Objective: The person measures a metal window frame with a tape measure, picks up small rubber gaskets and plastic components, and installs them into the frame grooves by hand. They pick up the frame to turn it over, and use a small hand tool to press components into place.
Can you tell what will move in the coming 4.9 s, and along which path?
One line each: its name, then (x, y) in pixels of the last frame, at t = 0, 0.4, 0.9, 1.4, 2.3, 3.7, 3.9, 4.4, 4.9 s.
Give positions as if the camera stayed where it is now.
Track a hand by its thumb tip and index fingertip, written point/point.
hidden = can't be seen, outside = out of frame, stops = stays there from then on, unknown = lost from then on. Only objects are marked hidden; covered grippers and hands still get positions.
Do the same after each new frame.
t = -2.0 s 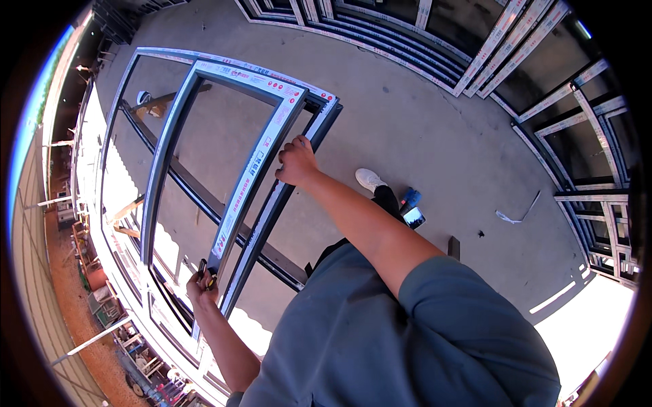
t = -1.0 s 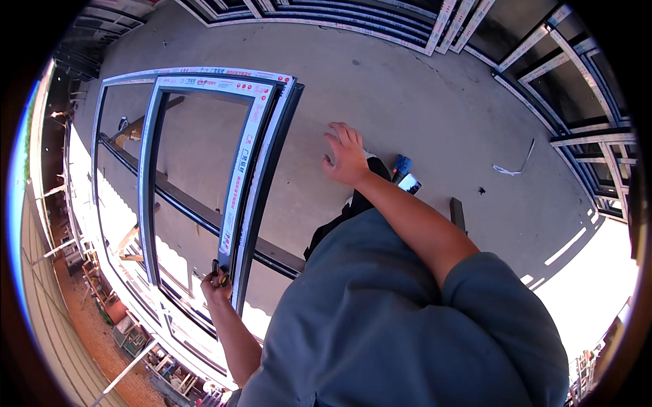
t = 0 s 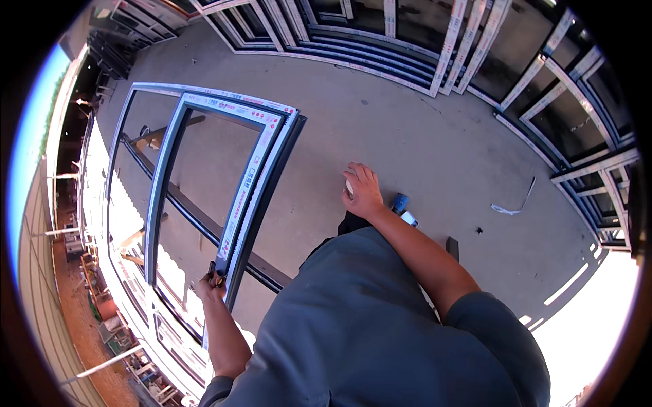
black and yellow screwdriver: (215, 278) (225, 285) (289, 347) (301, 343) (229, 345) (212, 347) stops
hinged metal window sash: (201, 198) (201, 248) (201, 248) (187, 268) (181, 276) stops
left hand: (209, 271)/(212, 268) (214, 279)/(220, 278) (283, 345)/(288, 336) (297, 346)/(301, 337) (226, 345)/(227, 341) (213, 343)/(215, 344) (214, 341)/(216, 343) (214, 339)/(214, 346) (215, 342)/(214, 350)
right hand: (347, 191)/(346, 174) (273, 202)/(262, 194) (209, 271)/(197, 272) (229, 294)/(216, 294) (224, 303)/(211, 293) (224, 306)/(205, 295) (223, 304)/(205, 294) stops

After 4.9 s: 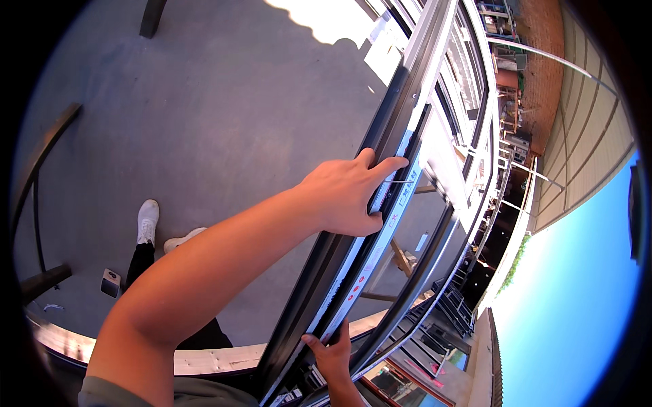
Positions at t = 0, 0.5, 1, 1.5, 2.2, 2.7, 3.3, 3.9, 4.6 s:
black and yellow screwdriver: (390, 181) (399, 179) (395, 180) (389, 181) (334, 185) (207, 278) outside (451, 406) (467, 394)
hinged metal window sash: (397, 256) (405, 261) (409, 264) (410, 263) (401, 256) (402, 315) (467, 392) (424, 395) outside
left hand: (371, 220)/(394, 163) (377, 206)/(384, 172) (377, 202)/(382, 177) (372, 207)/(386, 168) (342, 216)/(353, 162) (233, 303)/(234, 277) outside/(435, 402) outside/(468, 400) (483, 404)/(482, 388)
right hand: (301, 334)/(333, 310) (306, 335)/(338, 315) (305, 336)/(338, 315) (305, 335)/(339, 313) (301, 332)/(336, 310) (288, 352)/(318, 323) outside/(469, 397) outside outside

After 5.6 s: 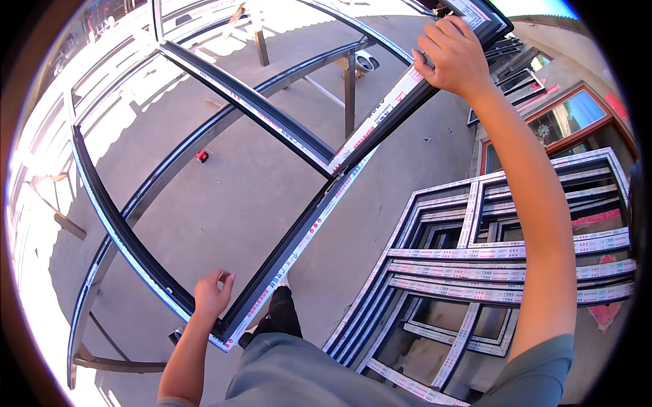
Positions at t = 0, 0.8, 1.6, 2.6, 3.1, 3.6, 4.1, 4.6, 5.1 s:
black and yellow screwdriver: hidden hidden (347, 215) (220, 233) (172, 265) (167, 274) (170, 278) (165, 281) (164, 278)
hinged metal window sash: (301, 56) (320, 56) (295, 70) (253, 68) stops
left hand: (233, 277)/(229, 278) (313, 241)/(300, 247) (322, 207)/(338, 196) (208, 276)/(187, 287) (180, 285)/(159, 299) (183, 289)/(162, 298) stops
right hand: (419, 46)/(427, 44) (386, 93)/(395, 97) (371, 117)/(367, 112) (227, 239)/(220, 236) (177, 267)/(173, 264) (171, 275)/(167, 272) (176, 277)/(171, 276) (168, 276)/(165, 278) (166, 284)/(156, 282)

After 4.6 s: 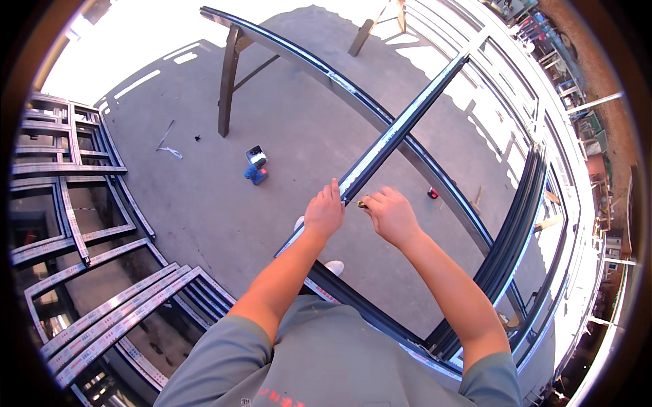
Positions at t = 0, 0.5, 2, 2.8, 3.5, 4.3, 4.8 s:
black and yellow screwdriver: (363, 205) (364, 201) (361, 212) (360, 206) (353, 215) (362, 212) (360, 204)
right hand: (369, 210)/(366, 205) (359, 204)/(357, 187) (367, 214)/(357, 203) (362, 211)/(362, 191) (359, 212)/(355, 203) (366, 214)/(357, 200) (350, 203)/(354, 200)

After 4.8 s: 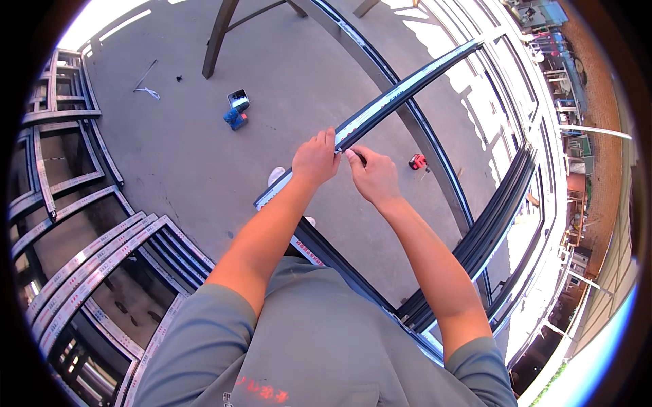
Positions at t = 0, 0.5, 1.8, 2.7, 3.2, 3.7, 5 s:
black and yellow screwdriver: (358, 157) (359, 158) (365, 179) (432, 151) (475, 119) (505, 66) (488, 50)
left hand: (336, 155)/(329, 130) (338, 157)/(332, 131) (133, 134)/(131, 134) (397, 18)/(397, 14) (470, 60)/(461, 41) (468, 54)/(462, 45) (466, 53)/(462, 43)
right hand: (348, 154)/(350, 152) (357, 153)/(350, 145) (363, 168)/(362, 170) (428, 151)/(435, 150) (472, 117)/(478, 121) (504, 65)/(504, 66) (490, 51)/(490, 47)

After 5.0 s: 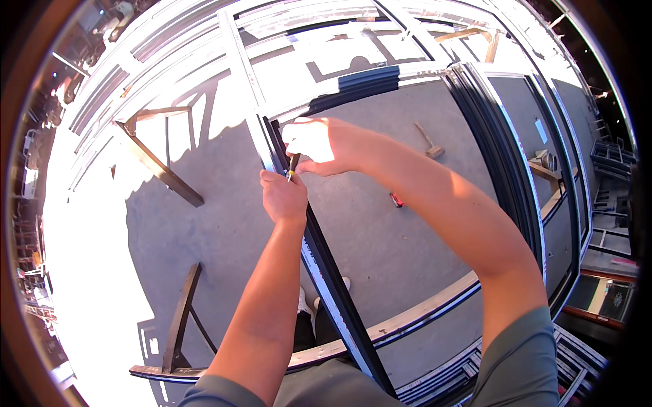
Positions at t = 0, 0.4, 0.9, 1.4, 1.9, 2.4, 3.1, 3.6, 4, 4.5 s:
black and yellow screwdriver: (293, 165) (297, 144) (301, 160) (288, 159) (288, 163) (308, 167) (299, 157) (285, 166) (294, 153) (304, 137)
right hand: (298, 161)/(284, 148) (291, 159)/(297, 141) (300, 151)/(288, 150) (278, 144)/(298, 151) (289, 151)/(288, 143) (308, 164)/(305, 154) (312, 158)/(299, 144) (289, 154)/(294, 149) (299, 159)/(288, 160) (297, 118)/(303, 119)

